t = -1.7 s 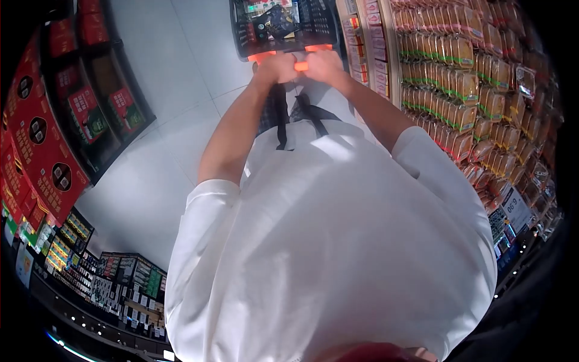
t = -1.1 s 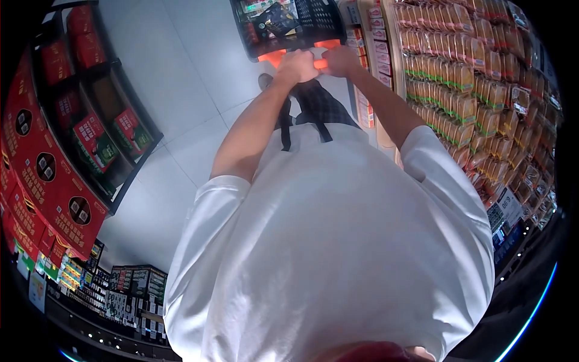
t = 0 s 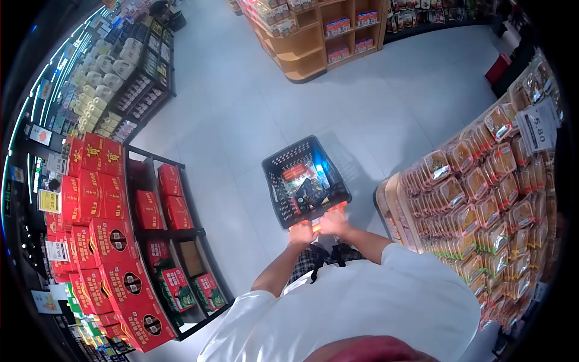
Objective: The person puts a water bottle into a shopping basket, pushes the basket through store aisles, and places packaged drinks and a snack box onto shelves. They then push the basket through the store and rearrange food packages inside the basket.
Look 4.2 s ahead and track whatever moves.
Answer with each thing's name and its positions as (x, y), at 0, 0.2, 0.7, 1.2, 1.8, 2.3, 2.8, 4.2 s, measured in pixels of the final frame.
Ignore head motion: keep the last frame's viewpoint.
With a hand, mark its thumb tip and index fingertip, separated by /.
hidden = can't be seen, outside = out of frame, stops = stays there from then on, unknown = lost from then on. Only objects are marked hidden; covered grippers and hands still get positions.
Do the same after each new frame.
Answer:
black shopping basket with orange handle: (305, 183) (297, 166) (271, 136) (258, 116) (249, 90) (239, 76) (232, 74) (245, 87)
left hand: (318, 231)/(309, 228) (310, 212)/(302, 210) (290, 167)/(281, 166) (272, 141)/(266, 140) (248, 112)/(244, 114) (232, 94)/(230, 96) (227, 80)/(228, 82) (250, 77)/(252, 75)
right hand: (324, 227)/(327, 226) (315, 209)/(319, 207) (296, 164)/(299, 162) (279, 140)/(283, 139) (251, 104)/(255, 104) (235, 86)/(239, 86) (230, 77)/(236, 76) (256, 79)/(258, 81)

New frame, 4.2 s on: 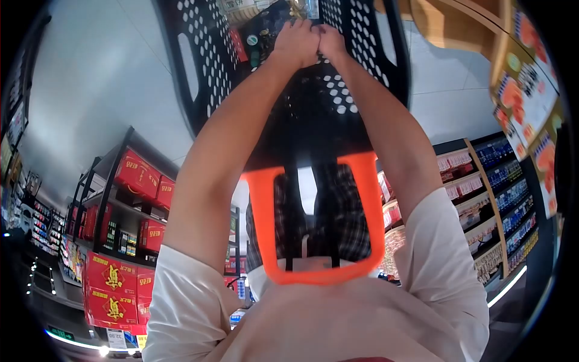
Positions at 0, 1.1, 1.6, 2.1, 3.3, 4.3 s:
olive and white konjac snack box: (301, 13) (302, 26) (326, 44) hidden hidden hidden
left hand: (310, 52)/(313, 32) (283, 45)/(284, 45) (299, 58)/(291, 38) unknown
right hand: (316, 29)/(314, 28) (292, 35)/(312, 28) (316, 59)/(339, 48) unknown

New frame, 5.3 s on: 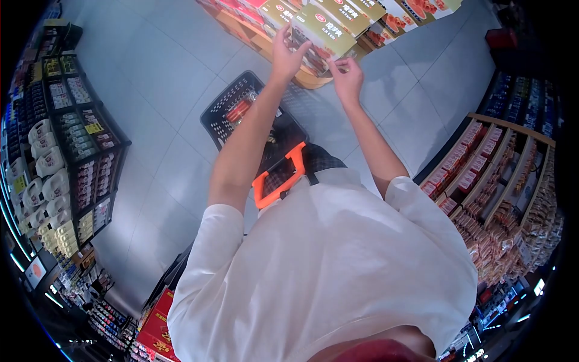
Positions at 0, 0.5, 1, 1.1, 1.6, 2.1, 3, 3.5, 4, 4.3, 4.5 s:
black shopping basket with orange handle: (255, 125) (249, 127) (251, 123) (249, 122) (229, 110) (200, 92) (158, 73) (145, 60) (136, 46) (133, 41) (131, 37)
left hand: (310, 45)/(289, 26) (285, 142)/(280, 134) (276, 192)/(273, 188) (274, 187)/(271, 183) (253, 163)/(251, 160) (210, 127)/(208, 125) (149, 90)/(149, 92) (122, 77)/(123, 78) (111, 65)/(114, 66) (106, 57)/(108, 59) (102, 51)/(104, 53)
right hand: (328, 61)/(337, 66) (289, 155)/(290, 147) (288, 190)/(284, 182) (287, 186)/(283, 178) (265, 151)/(263, 146) (218, 111)/(219, 109) (150, 81)/(154, 77) (127, 73)/(132, 67) (114, 59)/(118, 56) (110, 53)/(115, 49) (107, 47)/(112, 43)

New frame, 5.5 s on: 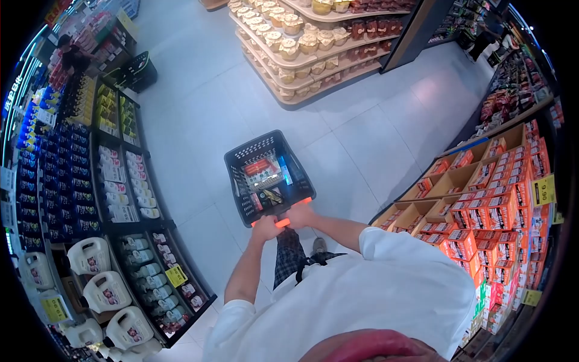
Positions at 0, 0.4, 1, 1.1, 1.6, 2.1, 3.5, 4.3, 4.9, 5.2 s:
black shopping basket with orange handle: (269, 177) (250, 144) (237, 108) (237, 102) (229, 81) (215, 62) (197, 25) (190, 16) (189, 8) (189, 4)
left hand: (283, 230)/(277, 226) (264, 193)/(260, 192) (250, 148)/(246, 148) (247, 141)/(243, 142) (236, 114)/(232, 116) (222, 86)/(219, 89) (196, 39)/(195, 42) (191, 24)/(191, 27) (189, 15)/(188, 18) (187, 10)/(186, 13)
right hand: (291, 224)/(294, 221) (272, 190)/(277, 188) (257, 146)/(262, 145) (254, 138)/(259, 138) (242, 112)/(246, 111) (229, 84)/(231, 84) (200, 35)/(203, 37) (195, 23)/(198, 23) (192, 13)/(195, 14) (191, 9)/(193, 10)

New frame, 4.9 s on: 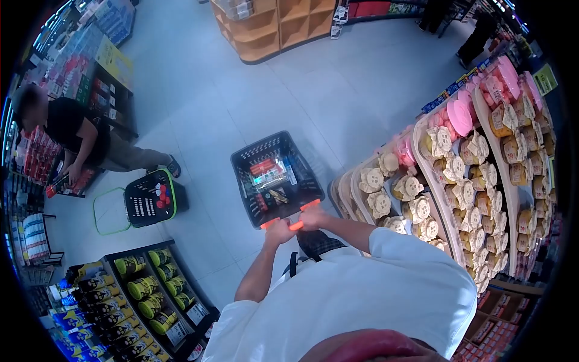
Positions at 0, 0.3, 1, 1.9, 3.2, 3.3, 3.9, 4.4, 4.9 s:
black shopping basket with orange handle: (276, 179) (266, 153) (241, 108) (217, 66) (186, 42) (185, 39) (181, 26) (178, 23) (177, 20)
left hand: (296, 231)/(288, 227) (281, 202)/(274, 200) (253, 137)/(249, 138) (226, 82)/(223, 84) (188, 46)/(185, 49) (186, 44)/(183, 46) (178, 31)/(176, 34) (175, 23)/(175, 26) (174, 17)/(174, 20)
right hand: (304, 227)/(307, 224) (289, 198)/(292, 196) (262, 139)/(267, 137) (232, 77)/(235, 77) (194, 47)/(197, 47) (192, 44)/(194, 44) (183, 30)/(185, 30) (182, 25)/(184, 25) (179, 18)/(181, 18)

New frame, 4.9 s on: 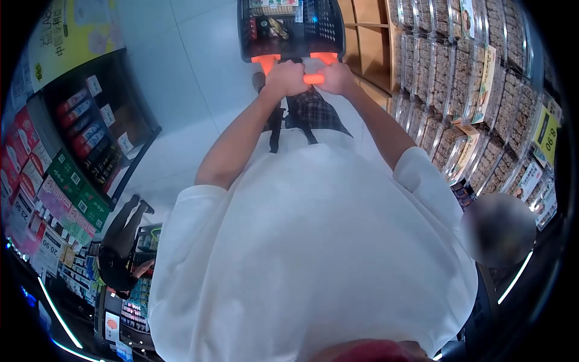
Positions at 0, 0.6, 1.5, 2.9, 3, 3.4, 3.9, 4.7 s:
black shopping basket with orange handle: (290, 25) outside (281, 9) stops
clear plastic box of biscuits: (274, 6) (274, 6) outside outside outside outside outside (280, 8)
pack of orange sausages: (316, 194) (316, 194) outside (282, 2) (281, 3) (281, 3) (282, 4) (289, 26)
left hand: (307, 85)/(300, 77) (308, 64)/(306, 57) outside outside outside outside outside outside
right hand: (318, 83)/(322, 81) (310, 58)/(313, 55) outside outside outside outside outside (307, 5)/(300, 8)

